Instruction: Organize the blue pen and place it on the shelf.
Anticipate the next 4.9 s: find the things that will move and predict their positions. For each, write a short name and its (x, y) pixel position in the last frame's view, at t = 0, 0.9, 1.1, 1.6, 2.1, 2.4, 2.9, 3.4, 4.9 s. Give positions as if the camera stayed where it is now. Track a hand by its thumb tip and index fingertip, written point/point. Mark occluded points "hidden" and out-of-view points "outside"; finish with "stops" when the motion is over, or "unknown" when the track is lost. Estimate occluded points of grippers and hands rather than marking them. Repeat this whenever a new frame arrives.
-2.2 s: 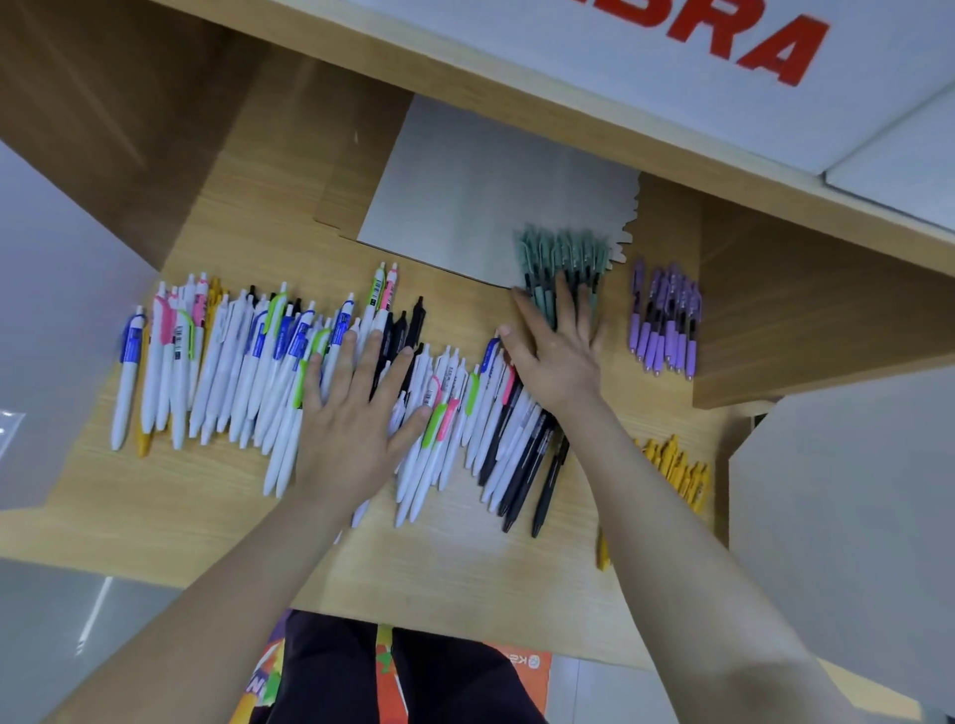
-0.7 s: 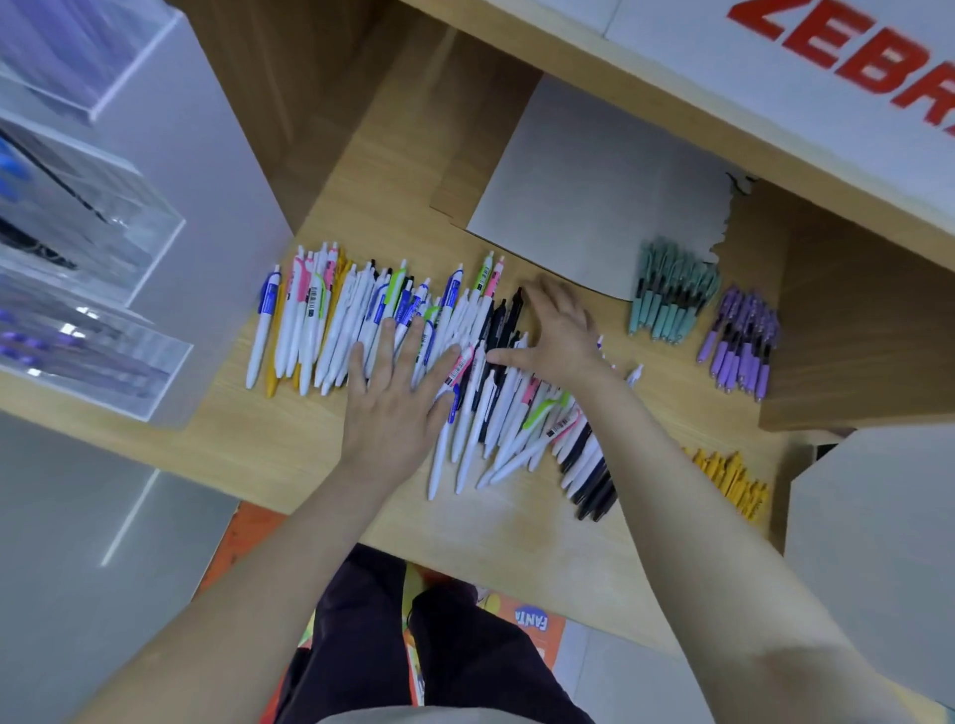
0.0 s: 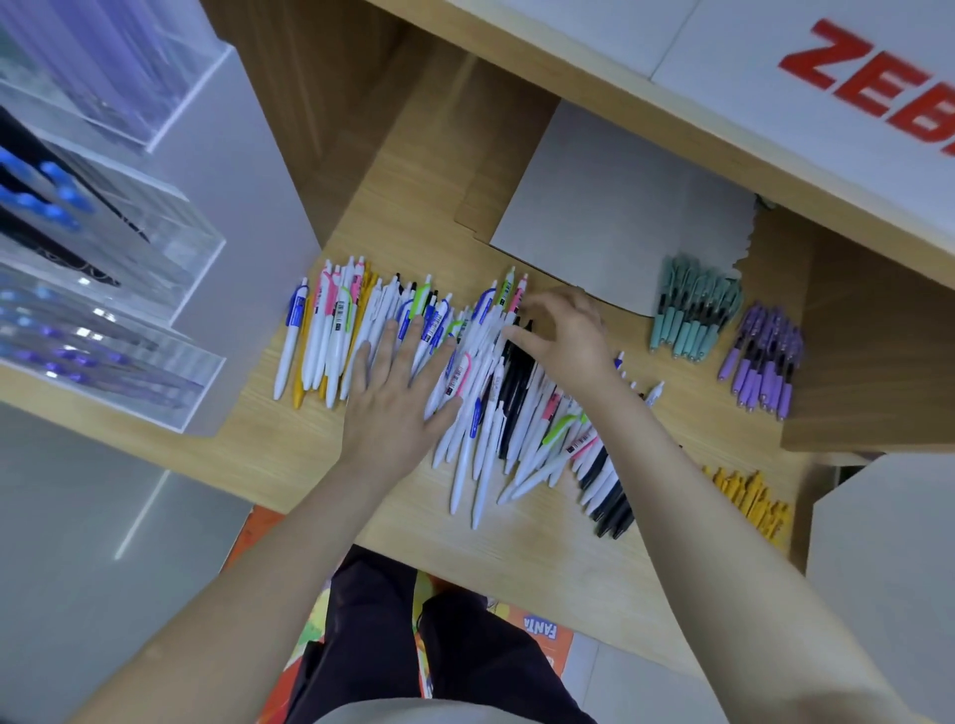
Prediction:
bunch of blue-and-white pens: hidden hidden hidden (543, 433) (570, 511) (564, 522) (510, 498) (493, 490) (412, 506)
blue-and-white pen: (472, 328) (483, 321) (529, 337) hidden hidden hidden hidden hidden hidden
blue-and-white pen: (609, 395) (609, 395) (609, 395) (609, 395) (609, 395) (609, 395) (609, 395) (648, 395) hidden
left hand: (453, 394)/(441, 339) (453, 389)/(433, 337) (457, 377)/(432, 336) (547, 436)/(560, 402) (589, 508)/(595, 453) (588, 515)/(599, 507) (544, 469)/(553, 468) (525, 455)/(535, 457) (441, 475)/(445, 470)
right hand: (505, 327)/(522, 304) (505, 279)/(512, 271) (559, 292)/(566, 283) (577, 374)/(579, 366) (612, 454)/(603, 437) (623, 454)/(609, 449) (597, 401)/(630, 351) (667, 351)/(684, 342) (452, 440)/(485, 378)

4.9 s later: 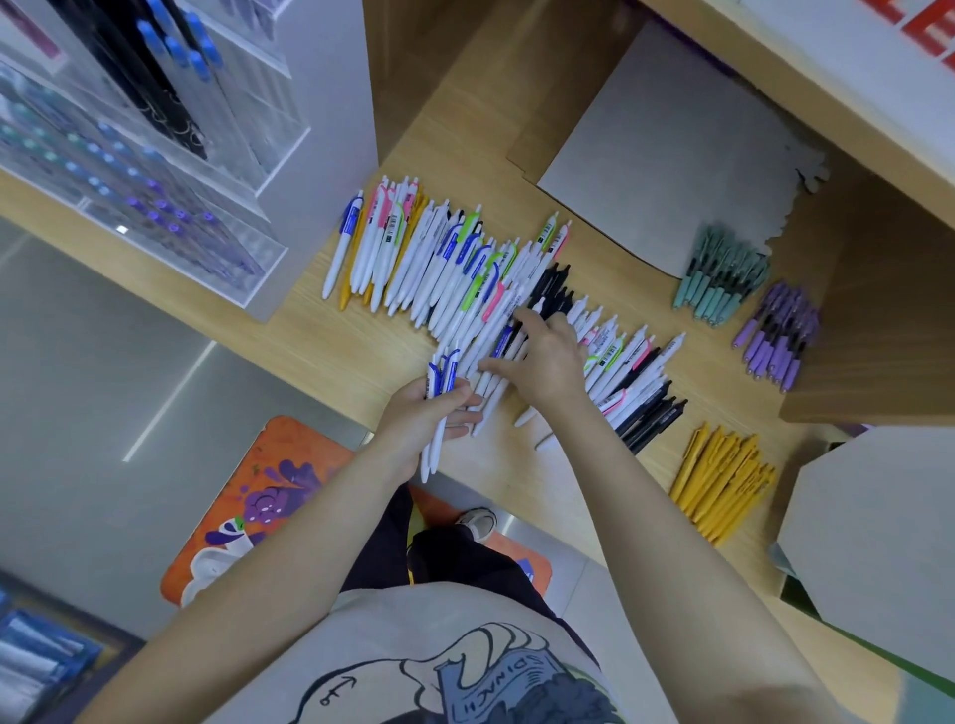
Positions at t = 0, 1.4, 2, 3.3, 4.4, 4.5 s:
bunch of blue-and-white pens: (437, 411) (409, 356) (429, 313) (381, 323) (347, 320) (343, 319)
left hand: (467, 387)/(470, 385) (437, 330)/(450, 330) (458, 285)/(470, 292) (410, 311)/(421, 303) (384, 293)/(384, 301) (373, 285)/(384, 296)
right hand: (480, 359)/(516, 310) (475, 286)/(498, 269) (483, 223)/(491, 223) (450, 252)/(480, 227) (438, 225)/(460, 211) (449, 205)/(460, 202)

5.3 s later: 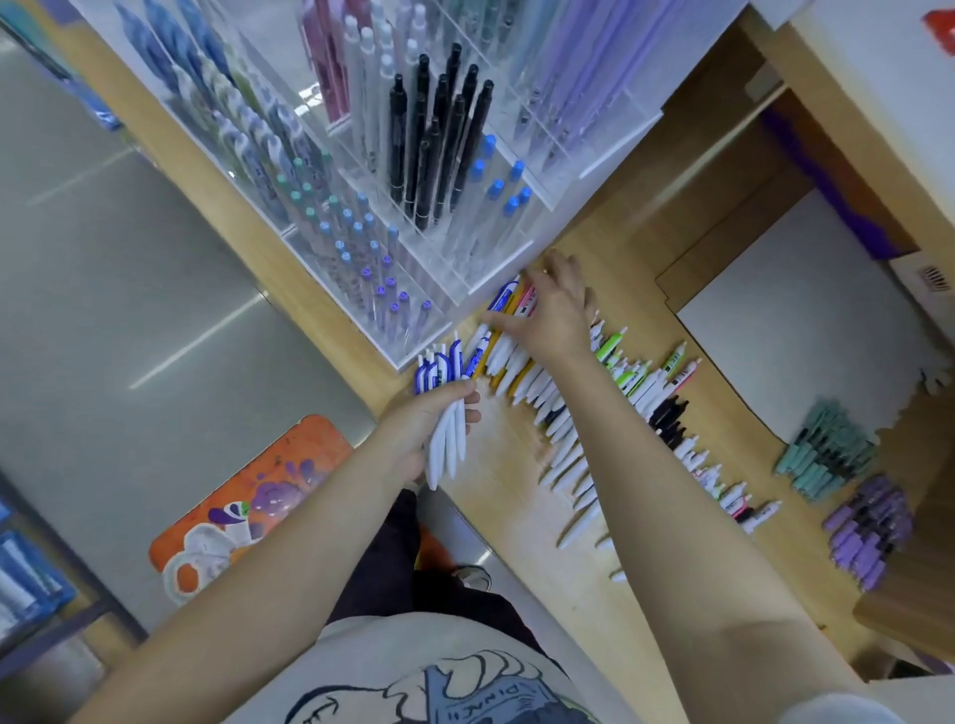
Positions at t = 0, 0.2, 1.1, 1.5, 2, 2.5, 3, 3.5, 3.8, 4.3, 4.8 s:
bunch of blue-and-white pens: (443, 411) (444, 411) (418, 429) (425, 423) (429, 438) (447, 420) (440, 424) (511, 434) (646, 486) (777, 539) (789, 587)
blue-and-white pen: (494, 311) (494, 311) (494, 311) (471, 329) (511, 323) (491, 330) (487, 329) (635, 366) (700, 476) hidden hidden
left hand: (472, 383)/(474, 384) (472, 380)/(473, 382) (435, 401)/(440, 400) (442, 397)/(447, 394) (459, 422)/(458, 408) (476, 407)/(469, 396) (464, 405)/(465, 393) (553, 412)/(557, 407) (721, 484)/(711, 473) (880, 562)/(865, 567) (885, 629)/(843, 597)
right hand: (482, 310)/(520, 267) (483, 310)/(512, 279) (465, 322)/(508, 280) (457, 330)/(493, 302) (520, 313)/(550, 282) (535, 342)/(541, 320) (500, 330)/(514, 314) (690, 348)/(684, 347) (718, 431)/(703, 430) (848, 572)/(766, 572) (795, 610)/(785, 630)

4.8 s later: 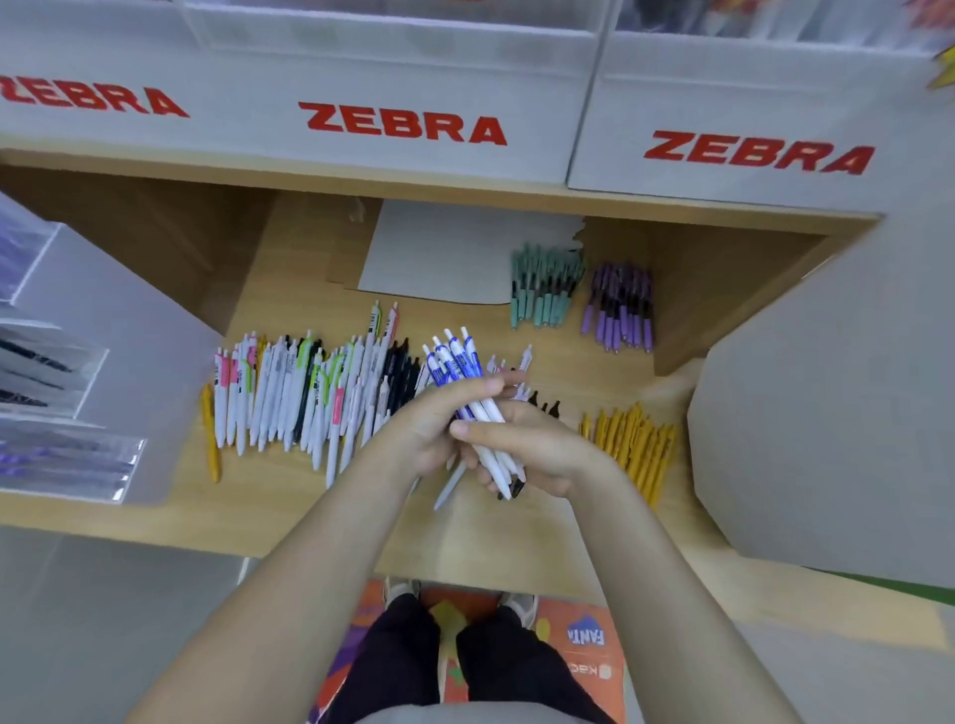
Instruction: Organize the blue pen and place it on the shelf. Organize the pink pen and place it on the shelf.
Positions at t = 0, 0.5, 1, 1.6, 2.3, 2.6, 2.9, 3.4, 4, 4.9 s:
bunch of blue-and-white pens: (475, 409) (452, 313) (450, 275) (446, 269) (436, 266) stops
pink-and-white pen: (386, 337) (386, 337) (386, 337) (386, 337) (386, 337) (386, 337) (394, 335) (414, 344) (411, 425) hidden
left hand: (504, 385)/(522, 381) (375, 377)/(353, 338) (379, 402)/(356, 363) (381, 405)/(356, 362) (381, 404)/(355, 361) (381, 407)/(355, 363) (382, 409)/(355, 365) (386, 407)/(358, 365) (412, 442)/(428, 462) (437, 445)/(463, 458)
right hand: (450, 425)/(461, 444) (416, 321)/(437, 343) (426, 287)/(448, 276) (427, 289)/(435, 254) (399, 301)/(407, 275) (374, 342)/(395, 292) (374, 354)/(403, 302) (419, 300)/(434, 291) (419, 415)/(448, 362) (473, 390)/(478, 388)

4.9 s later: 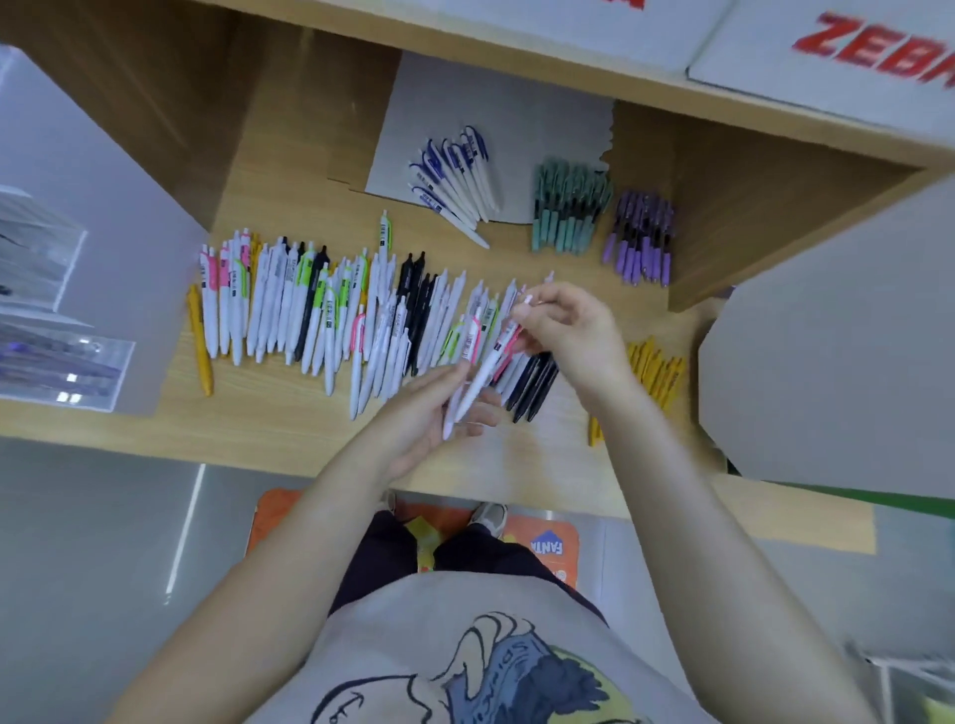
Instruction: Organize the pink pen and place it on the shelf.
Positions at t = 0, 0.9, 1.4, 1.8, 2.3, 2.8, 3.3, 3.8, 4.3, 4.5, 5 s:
bunch of pink-and-white pens: (466, 381) (449, 373) (478, 377) (470, 365) (451, 359) (459, 349) (394, 330) (295, 381) (274, 375) (254, 369) (206, 393)
pink-and-white pen: (357, 363) (357, 363) (357, 363) (357, 363) (357, 363) (357, 363) (357, 363) (357, 363) (341, 347) (281, 352) hidden
left hand: (471, 366)/(492, 381) (466, 369)/(473, 385) (498, 399)/(488, 396) (490, 378)/(489, 387) (470, 357)/(476, 354) (471, 350)/(486, 336) (421, 338)/(435, 336) (327, 376)/(325, 387) (292, 362)/(310, 365) (271, 352)/(296, 351) (216, 378)/(232, 370)
right hand: (516, 310)/(519, 310) (503, 359)/(516, 346) (504, 356)/(511, 352) (499, 324)/(524, 274) (507, 305)/(524, 279) (478, 292)/(484, 284) (378, 278)/(366, 324) (340, 347)/(361, 296) (331, 305)/(340, 289) (270, 296)/(284, 283) (206, 308)/(227, 237)

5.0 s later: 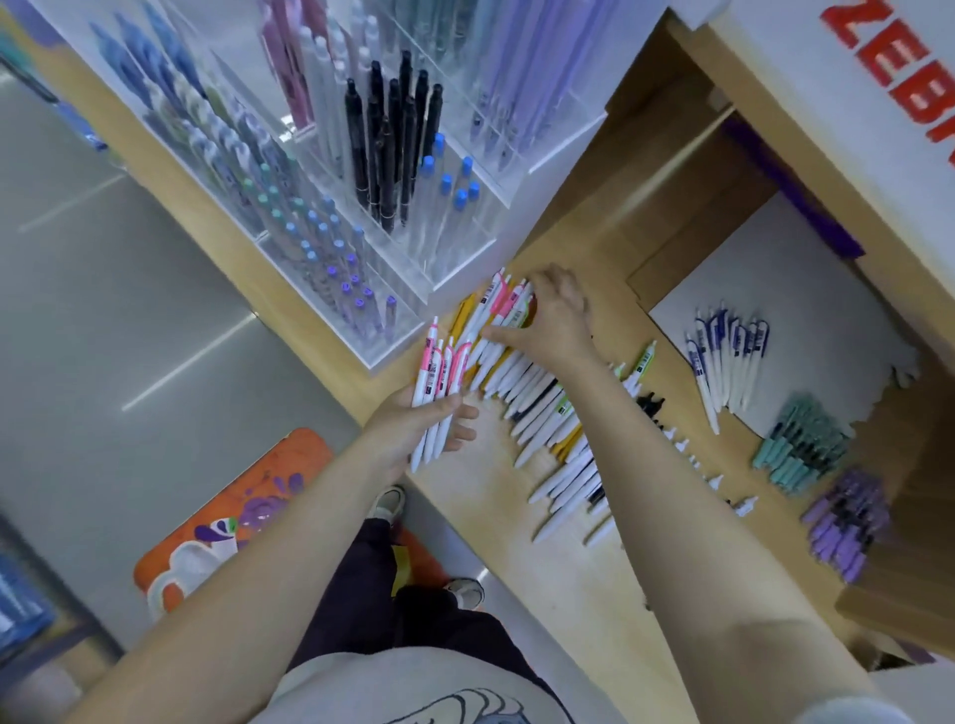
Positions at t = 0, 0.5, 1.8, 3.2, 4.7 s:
bunch of pink-and-white pens: (436, 397) (434, 389) (461, 380) (549, 407) (649, 439)
left hand: (458, 395)/(465, 391) (462, 385)/(461, 390) (490, 376)/(504, 378) (600, 441)/(583, 419) (668, 384)/(681, 378)
right hand: (483, 326)/(531, 276) (552, 271)/(562, 271) (557, 291)/(561, 288) (589, 349)/(604, 344) (613, 473)/(627, 487)

